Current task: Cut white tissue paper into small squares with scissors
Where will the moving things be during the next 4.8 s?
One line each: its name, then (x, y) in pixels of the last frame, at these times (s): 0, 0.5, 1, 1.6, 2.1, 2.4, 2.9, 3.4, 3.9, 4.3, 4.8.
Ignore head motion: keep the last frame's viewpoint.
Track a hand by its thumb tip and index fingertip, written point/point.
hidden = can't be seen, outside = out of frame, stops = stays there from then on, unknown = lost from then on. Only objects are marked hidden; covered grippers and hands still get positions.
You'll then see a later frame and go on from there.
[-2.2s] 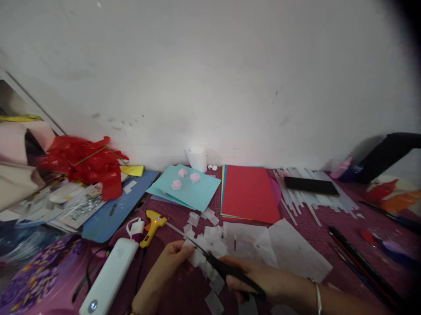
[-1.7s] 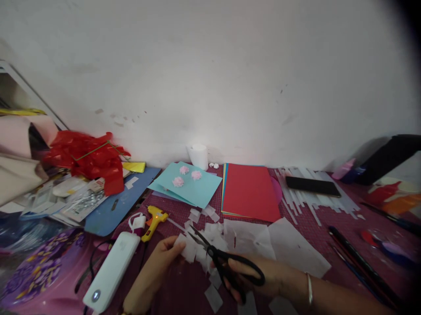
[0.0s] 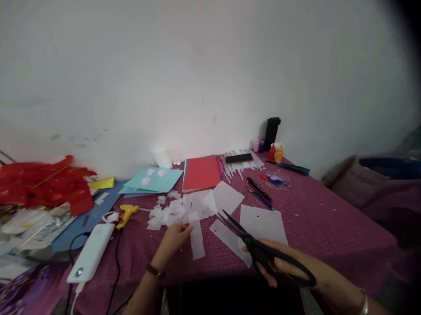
black-handled scissors: (258, 250) (242, 243) (192, 222) (176, 209) (177, 207) (178, 212) (169, 208) (170, 208) (173, 204) (182, 198) (176, 213)
white tissue paper strip: (197, 236) (177, 234) (157, 225) (155, 222) (151, 221) (148, 219) (150, 219) (154, 213) (149, 206) (155, 203) (151, 220)
left hand: (193, 227)/(186, 238) (183, 222)/(177, 220) (155, 213)/(151, 204) (155, 207)/(152, 201) (150, 214)/(150, 217) (148, 208)/(146, 210) (151, 211)/(150, 214) (156, 207)/(156, 210) (145, 200)/(150, 196) (153, 198)/(154, 195) (152, 212)/(154, 213)
right hand: (275, 261)/(251, 260) (252, 254)/(230, 242) (193, 226)/(187, 227) (173, 212)/(170, 215) (177, 206)/(177, 216) (181, 210)/(180, 221) (169, 207)/(169, 219) (168, 208)/(169, 217) (181, 193)/(169, 216) (190, 191)/(179, 208) (174, 219)/(171, 221)

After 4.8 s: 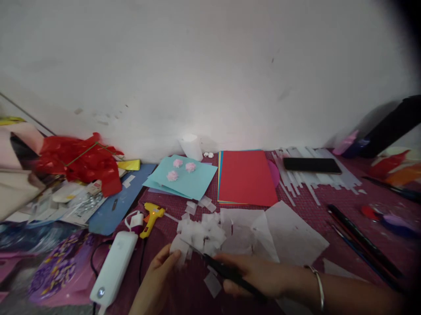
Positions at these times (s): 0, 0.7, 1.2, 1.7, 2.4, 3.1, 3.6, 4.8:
black-handled scissors: (220, 267) (215, 267) (217, 258) (215, 247) (209, 245) (236, 241) outside outside
white tissue paper strip: (180, 250) (181, 253) (184, 244) (182, 242) (182, 232) hidden hidden hidden
white tissue paper strip: (289, 306) (289, 306) (289, 306) (289, 306) (289, 306) (289, 306) (289, 306) outside
left hand: (183, 251)/(184, 245) (186, 246)/(189, 239) (188, 242)/(190, 239) (178, 239)/(183, 245) (184, 226)/(185, 230) (184, 235)/(182, 224) (233, 240)/(232, 243) (273, 273)/(268, 261)
right hand: (223, 295)/(212, 277) (223, 308)/(208, 257) (221, 283)/(207, 263) (213, 261)/(209, 256) (210, 260)/(205, 254) (253, 248)/(229, 253) outside outside/(346, 312)

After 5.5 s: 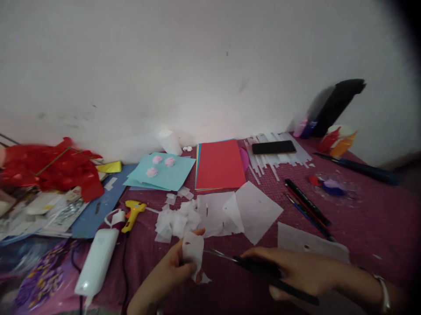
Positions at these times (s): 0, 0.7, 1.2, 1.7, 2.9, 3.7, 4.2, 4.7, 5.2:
black-handled scissors: (254, 266) (186, 250) (182, 240) (183, 227) (186, 230) (188, 221) (195, 216) (191, 247) (191, 247)
white tissue paper strip: (194, 255) (148, 262) (147, 244) (152, 228) (154, 230) (132, 215) (159, 204) (155, 242) (155, 244)
left hand: (197, 270)/(206, 237) (159, 244)/(160, 253) (157, 234)/(161, 247) (159, 228)/(167, 234) (160, 226)/(165, 227) (137, 213)/(139, 210) (163, 209)/(167, 202) (158, 240)/(163, 239) (162, 240)/(166, 245)
right hand: (276, 304)/(243, 263) (188, 271)/(180, 258) (181, 257)/(179, 250) (184, 231)/(186, 238) (189, 235)/(186, 243) (196, 216)/(184, 232) (204, 218)/(192, 230) (196, 273)/(188, 256) (196, 272)/(186, 252)

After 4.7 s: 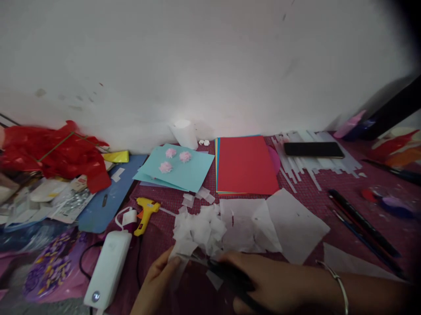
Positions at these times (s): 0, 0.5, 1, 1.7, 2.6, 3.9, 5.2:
black-handled scissors: (227, 273) (226, 271) (222, 255) (222, 241) (218, 247) (298, 253) outside
white tissue paper strip: (180, 261) (181, 265) (184, 244) (181, 240) (184, 235) hidden hidden
left hand: (182, 256)/(186, 252) (187, 257)/(190, 261) (189, 243)/(190, 248) (176, 242)/(171, 247) (182, 230)/(178, 237) (197, 230)/(194, 209) (251, 206)/(255, 204)
right hand: outside/(222, 283) (240, 313)/(219, 277) (228, 277)/(216, 266) (228, 257)/(222, 253) (222, 267)/(215, 255) (330, 262)/(278, 265) outside/(378, 267)

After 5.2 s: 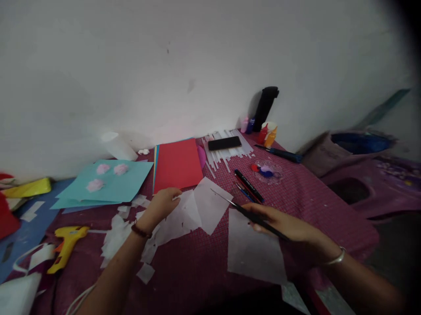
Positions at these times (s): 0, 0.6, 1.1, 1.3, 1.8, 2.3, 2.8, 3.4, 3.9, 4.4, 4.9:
black-handled scissors: (250, 215) (287, 223) (273, 235) (274, 245) (278, 283) (257, 266) (236, 257) (231, 254) (218, 253) (218, 252) (208, 250)
white tissue sheet with small tears: (178, 219) (175, 218) (165, 236) (176, 261) (186, 262) (187, 266) stops
left hand: (176, 198)/(182, 196) (179, 197)/(178, 199) (175, 223)/(178, 216) (177, 248)/(180, 224) (173, 249)/(169, 240) (205, 307)/(208, 290) (198, 293)/(206, 292) (196, 293)/(205, 281) (195, 292)/(205, 281) (195, 290)/(205, 280) (202, 290)/(206, 284)
right hand: (253, 228)/(238, 212) (287, 235)/(278, 213) (275, 248)/(261, 223) (281, 261)/(263, 235) outside/(262, 265) (275, 282)/(252, 264) (243, 276)/(230, 261) (235, 270)/(234, 266) (221, 274)/(217, 261) (219, 271)/(221, 261) (206, 266)/(209, 259)

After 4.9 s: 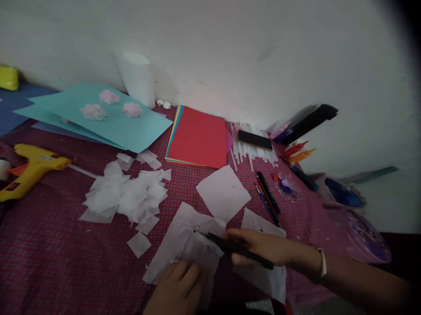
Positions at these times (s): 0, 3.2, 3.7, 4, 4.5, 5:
black-handled scissors: (226, 245) (246, 284) (237, 282) (231, 280) (229, 273) (220, 267)
right hand: (230, 265)/(221, 253) outside/(249, 299) unknown

